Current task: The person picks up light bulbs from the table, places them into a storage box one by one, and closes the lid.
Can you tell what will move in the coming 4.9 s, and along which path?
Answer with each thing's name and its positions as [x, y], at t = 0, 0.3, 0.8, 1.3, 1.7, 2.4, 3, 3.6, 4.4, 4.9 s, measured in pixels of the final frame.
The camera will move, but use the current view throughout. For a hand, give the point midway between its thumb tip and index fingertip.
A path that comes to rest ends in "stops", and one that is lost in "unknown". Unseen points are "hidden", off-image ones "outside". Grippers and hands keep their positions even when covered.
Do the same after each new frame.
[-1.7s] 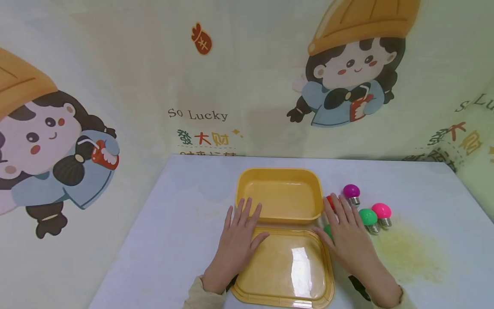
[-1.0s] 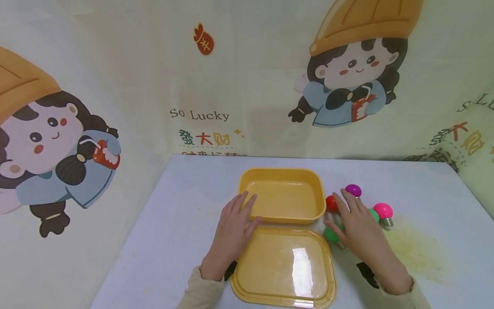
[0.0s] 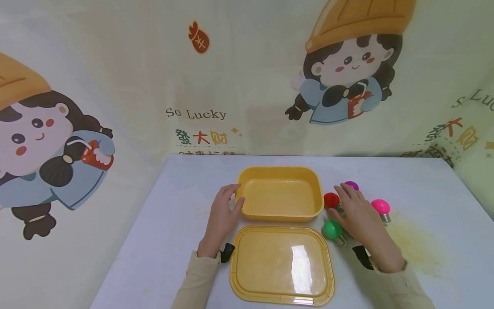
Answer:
red light bulb: [333, 202] [333, 202] [333, 202] [332, 201] [332, 201] [332, 200] [332, 199] [333, 195] [333, 190] [328, 186]
right hand: [334, 203] [334, 202] [331, 202] [331, 203] [333, 203] [333, 203] [332, 201] [332, 197] [335, 193] [330, 189]

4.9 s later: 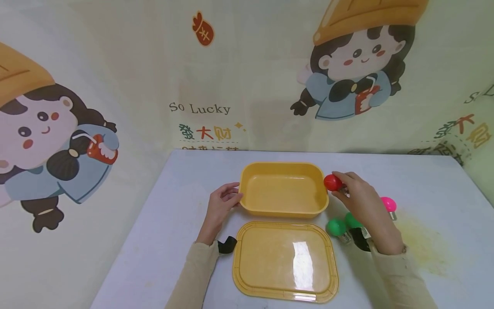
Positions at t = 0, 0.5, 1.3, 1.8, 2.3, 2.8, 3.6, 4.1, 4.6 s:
red light bulb: [334, 184] [328, 183] [314, 181] [308, 180] [300, 178] [293, 176] [282, 174] [276, 174] [270, 175]
right hand: [336, 187] [328, 184] [315, 183] [307, 182] [299, 180] [292, 178] [281, 177] [274, 179] [268, 178]

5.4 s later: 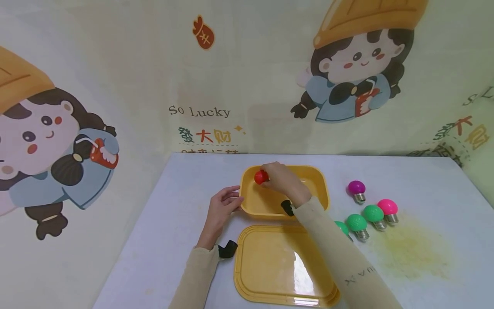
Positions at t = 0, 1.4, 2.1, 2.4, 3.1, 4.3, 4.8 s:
right hand: [260, 181] [258, 187] [259, 185] [262, 180] [277, 179] [303, 180] [315, 180]

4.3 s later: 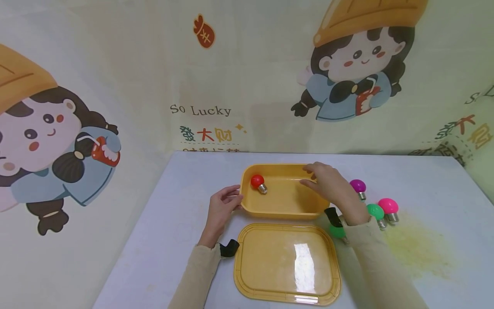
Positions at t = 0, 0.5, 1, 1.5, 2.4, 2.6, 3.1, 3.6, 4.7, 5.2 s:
purple light bulb: [358, 188] [358, 188] [358, 188] [358, 188] [358, 188] [358, 188] [355, 187] [355, 188] [348, 182] [339, 179]
right hand: [303, 178] [315, 179] [324, 179] [335, 179] [347, 182] [349, 183] [353, 186] [352, 188] [343, 181] [335, 178]

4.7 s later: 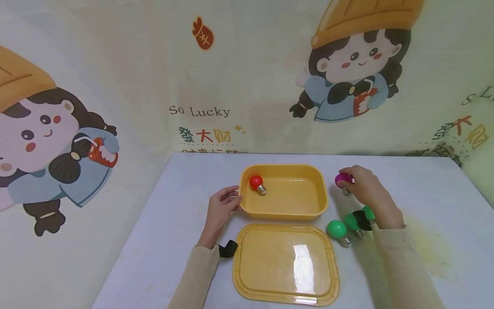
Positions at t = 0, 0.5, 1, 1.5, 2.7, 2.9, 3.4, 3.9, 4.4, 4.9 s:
purple light bulb: [344, 182] [336, 179] [328, 177] [319, 176] [286, 174] [282, 174] [275, 176] [270, 177] stops
right hand: [340, 181] [333, 178] [325, 176] [315, 174] [282, 174] [278, 174] [271, 179] [265, 181] stops

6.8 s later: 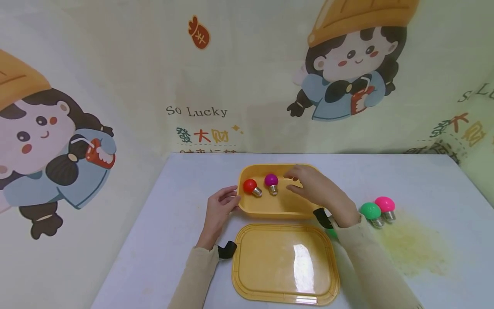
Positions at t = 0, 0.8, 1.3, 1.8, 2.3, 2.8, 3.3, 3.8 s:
right hand: [287, 186] [309, 192] [321, 199] [327, 208] [331, 216] [333, 223] [333, 228] [331, 230]

